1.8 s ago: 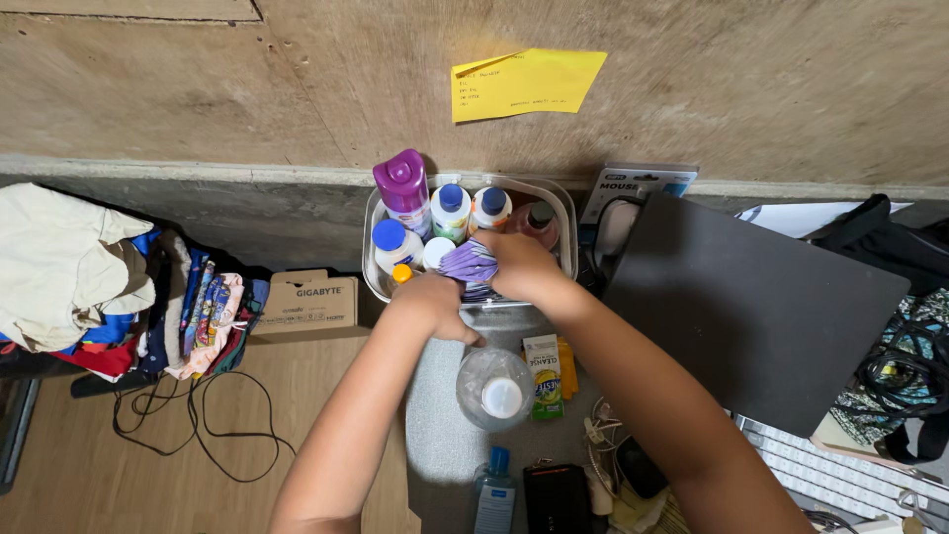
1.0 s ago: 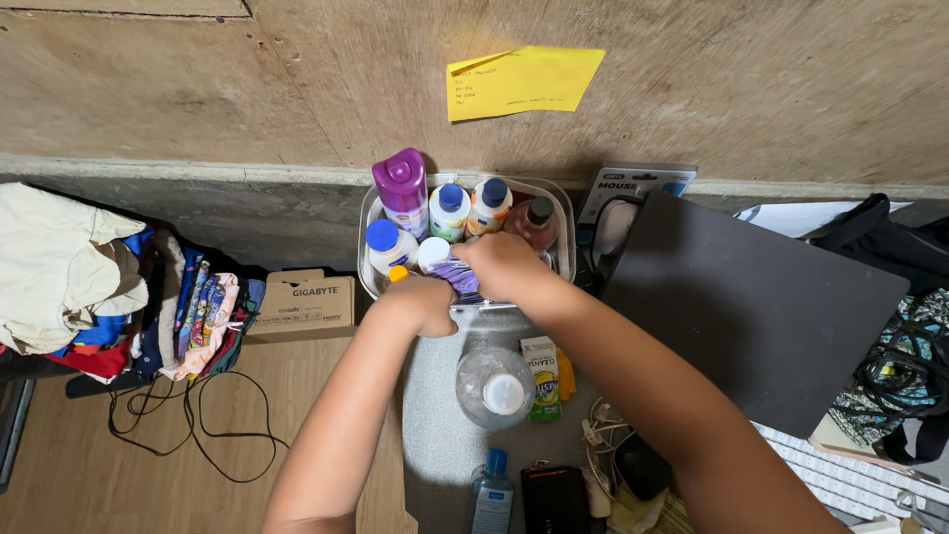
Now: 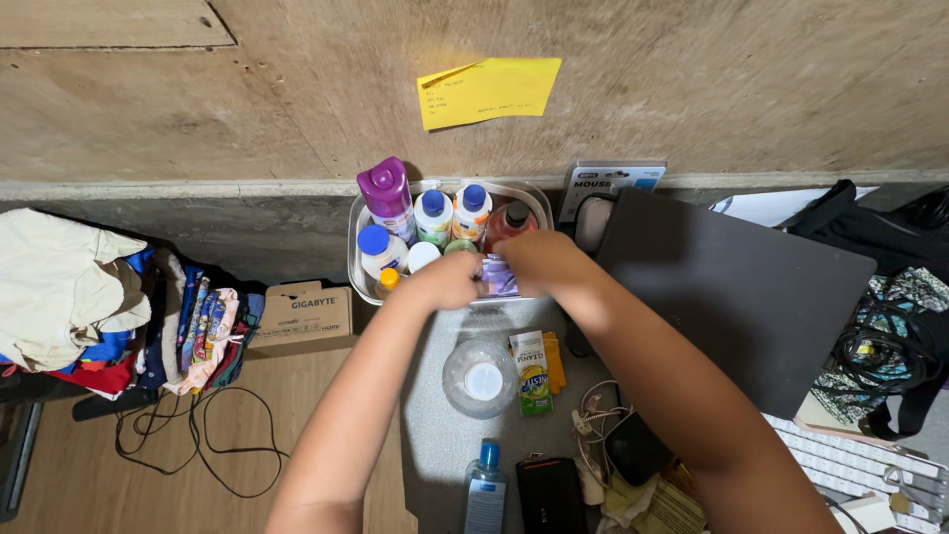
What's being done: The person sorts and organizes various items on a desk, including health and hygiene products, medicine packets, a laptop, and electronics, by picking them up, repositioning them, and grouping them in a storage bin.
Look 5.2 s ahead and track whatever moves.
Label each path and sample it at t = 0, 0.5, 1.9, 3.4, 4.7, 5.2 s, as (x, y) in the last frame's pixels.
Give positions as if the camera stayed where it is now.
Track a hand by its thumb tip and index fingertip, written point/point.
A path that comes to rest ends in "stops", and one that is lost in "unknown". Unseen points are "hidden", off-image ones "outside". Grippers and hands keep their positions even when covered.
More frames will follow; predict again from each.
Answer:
bundle of purple sachets: (497, 276) (495, 283) (486, 288) (498, 295) hidden (500, 299)
right hand: (524, 279)/(506, 264) (531, 287)/(518, 280) (514, 288)/(512, 287) (483, 257)/(489, 245) (494, 266)/(499, 262) (510, 277)/(513, 277)

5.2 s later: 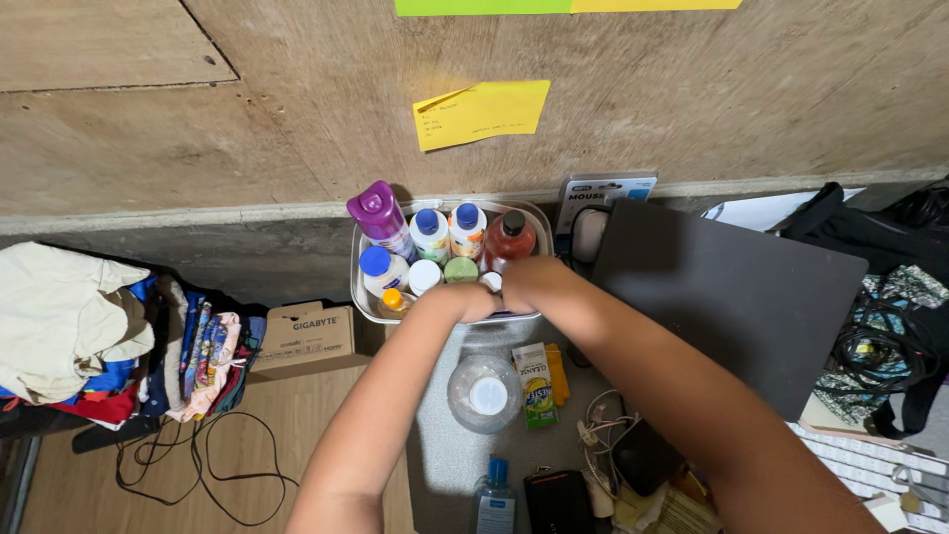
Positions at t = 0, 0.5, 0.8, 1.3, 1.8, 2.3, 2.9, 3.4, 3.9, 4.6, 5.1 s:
bundle of purple sachets: (504, 313) (502, 310) (501, 308) (499, 305) (495, 306) (479, 301) stops
left hand: (508, 306)/(500, 299) (499, 312)/(500, 304) (495, 309)/(501, 301) (484, 312)/(482, 301) (477, 298)/(478, 292) (477, 287)/(468, 284) (489, 275)/(493, 278) (587, 494)/(587, 449) (581, 517)/(569, 464) outside outside
right hand: (513, 292)/(516, 291) (512, 297)/(510, 296) (511, 294)/(506, 293) (516, 296)/(504, 296) (506, 319)/(522, 314) (491, 325)/(542, 319) (509, 322)/(510, 270) (557, 383)/(554, 370) (635, 505)/(622, 497) outside outside

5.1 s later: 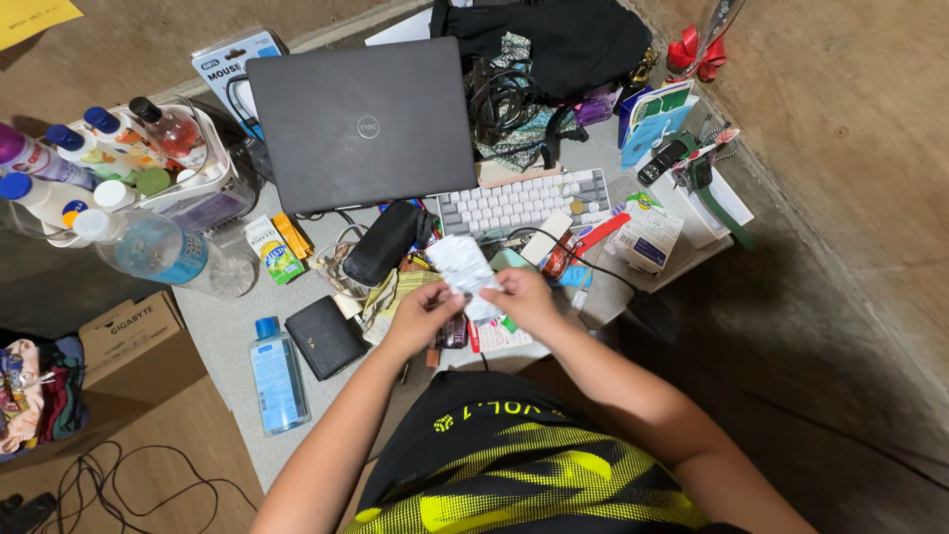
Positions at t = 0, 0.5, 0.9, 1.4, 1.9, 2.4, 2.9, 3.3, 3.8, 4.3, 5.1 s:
large silver blister pack: (464, 271) (414, 282) (415, 281) (457, 275) (453, 259) (457, 255) (452, 257) (446, 255) (453, 258) (448, 263) (378, 240)
small silver blister pack: hidden hidden (506, 279) (473, 278) (467, 294) (471, 270) (466, 273) (458, 264) (464, 268) (458, 272) (390, 257)
narrow silver pill strip: (580, 298) (580, 298) (580, 298) (580, 298) (580, 298) (580, 298) (580, 298) (581, 291) (562, 284) (512, 268) hidden
left hand: (456, 295)/(456, 286) (410, 281)/(420, 283) (421, 290)/(424, 288) (448, 269)/(447, 285) (463, 279)/(460, 278) (469, 278)/(466, 268) (456, 273)/(456, 268) (448, 266)/(452, 261) (455, 270)/(460, 265) (450, 271)/(456, 267) (375, 254)/(379, 255)
right hand: (484, 290)/(488, 287) (499, 316)/(512, 308) (515, 280)/(517, 280) (494, 282)/(496, 278) (476, 286)/(484, 282) (481, 281)/(481, 265) (485, 278)/(489, 249) (568, 299)/(585, 301) (569, 282)/(564, 288) (525, 298)/(532, 258) (425, 272)/(415, 262)

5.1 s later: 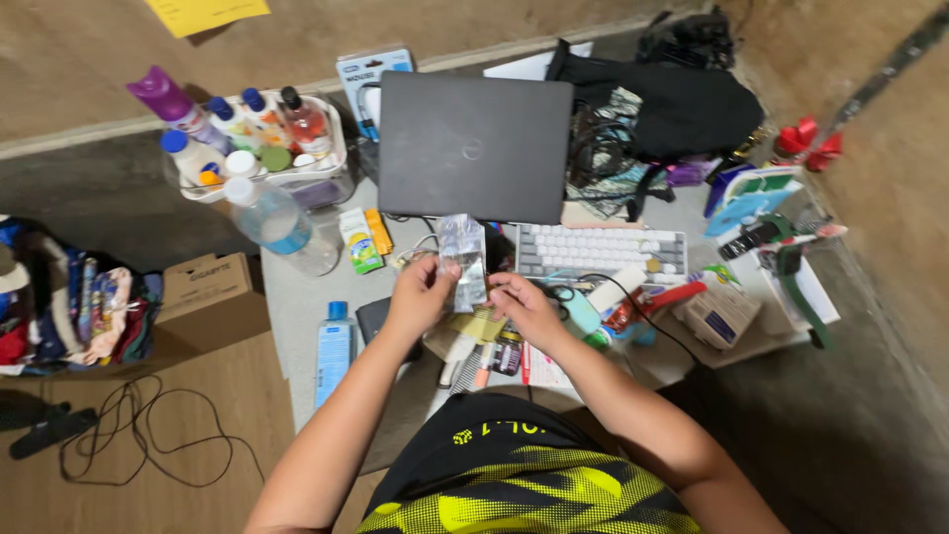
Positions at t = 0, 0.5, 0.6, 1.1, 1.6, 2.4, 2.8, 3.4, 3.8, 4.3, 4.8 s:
large silver blister pack: (463, 258) (235, 99) (177, 103) hidden hidden (223, 165) stops
yellow printed paper: (477, 322) (477, 322) (477, 322) (477, 322) (477, 322) (477, 322) (464, 303) (474, 320) (486, 319) (443, 301) (492, 326)
small white rectangular box: (617, 288) (617, 288) (617, 288) (617, 288) (617, 288) (617, 288) (617, 288) (617, 288) (617, 288) (611, 267) (629, 240)
left hand: (456, 270)/(458, 271) (211, 118)/(203, 110) (204, 128)/(199, 120) (203, 165)/(206, 163) (195, 138)/(176, 116) (393, 274)/(382, 254) (450, 313)/(440, 285) (446, 308)/(462, 274) (494, 314)/(500, 281) (503, 315)/(507, 287) (492, 316)/(494, 289)
right hand: (496, 296)/(487, 284) (459, 313)/(453, 304) (452, 310)/(446, 302) (400, 271)/(393, 264) (401, 228)/(397, 223) (488, 302)/(491, 276) (471, 316)/(482, 300) (582, 293)/(593, 270) (588, 307)/(605, 273) (615, 264)/(637, 244) (620, 238)/(632, 220)

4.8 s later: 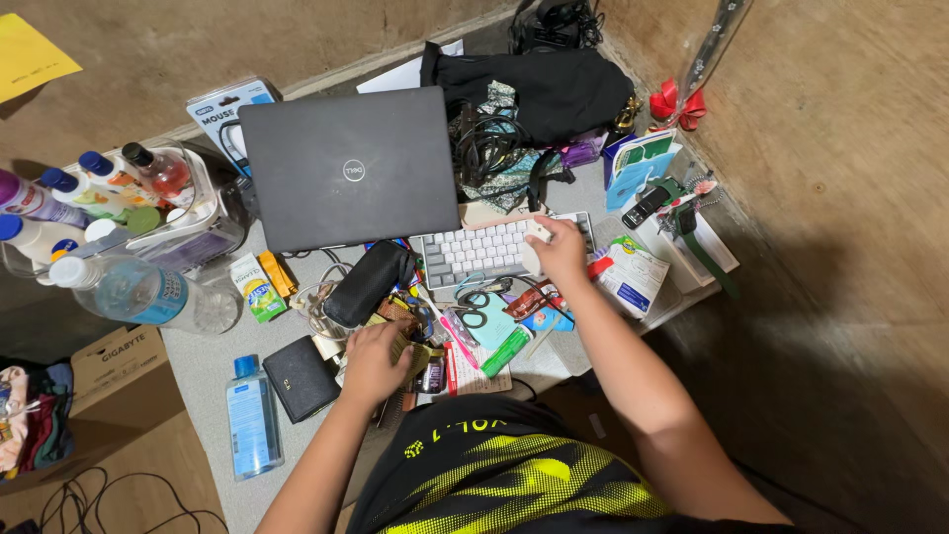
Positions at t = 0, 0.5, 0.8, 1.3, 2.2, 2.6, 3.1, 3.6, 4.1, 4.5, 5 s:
yellow printed paper: (414, 360) (377, 364) stops
small white rectangular box: (532, 245) (609, 259) (581, 267) stops
green and white Nestea carton: (630, 277) (630, 277) (630, 277) (633, 278) (494, 308) (479, 320) (474, 312) (449, 310) (443, 312) (418, 305) (433, 294)
left hand: (409, 351)/(406, 323) (427, 351)/(426, 327) (454, 353)/(454, 333) (447, 357)/(444, 336) (447, 315)/(470, 302) (442, 340)/(447, 308) (446, 349)/(446, 325) (439, 327)/(434, 314) (423, 323)/(424, 312) (400, 310)/(398, 298) (415, 299)/(412, 288)
right hand: (529, 241)/(537, 221) (606, 276)/(611, 265) (621, 293)/(632, 280) (625, 287)/(634, 278) (529, 337)/(512, 324) (515, 353)/(548, 304) (527, 322)/(535, 303) (498, 308)/(503, 317) (463, 359)/(473, 363) (486, 339)/(474, 320) (470, 305)/(489, 276)

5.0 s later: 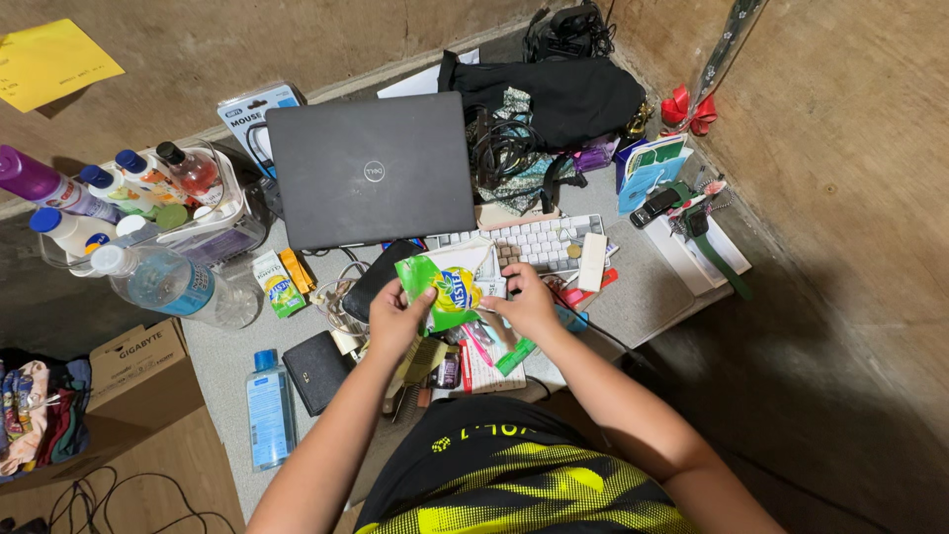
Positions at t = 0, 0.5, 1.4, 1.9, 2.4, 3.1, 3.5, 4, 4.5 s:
green and white Nestea carton: (449, 286) (413, 271) (429, 287) (648, 257) (655, 282) (644, 279) stops
Nestea sachet: hidden (497, 269) (480, 279) (468, 285) (477, 290) (450, 301) (455, 302) (472, 305) (468, 343)
Nestea sachet: hidden (516, 239) (516, 239) (516, 239) (516, 239) (495, 253) (479, 269) (491, 183) (499, 262)
left hand: (431, 292)/(429, 282) (401, 280)/(388, 263) (395, 295)/(399, 279) (439, 322)/(433, 301) (448, 317)/(445, 277) (430, 327)/(424, 297) (456, 340)/(424, 272) (458, 307)/(461, 276) (462, 301)/(486, 330)
right hand: (484, 300)/(503, 273) (534, 275)/(532, 267) (502, 298)/(494, 267) (673, 292)/(677, 277) (655, 309)/(687, 292) (502, 291)/(487, 251) (465, 301)/(467, 280) (555, 239)/(561, 183) (517, 266)/(510, 249)

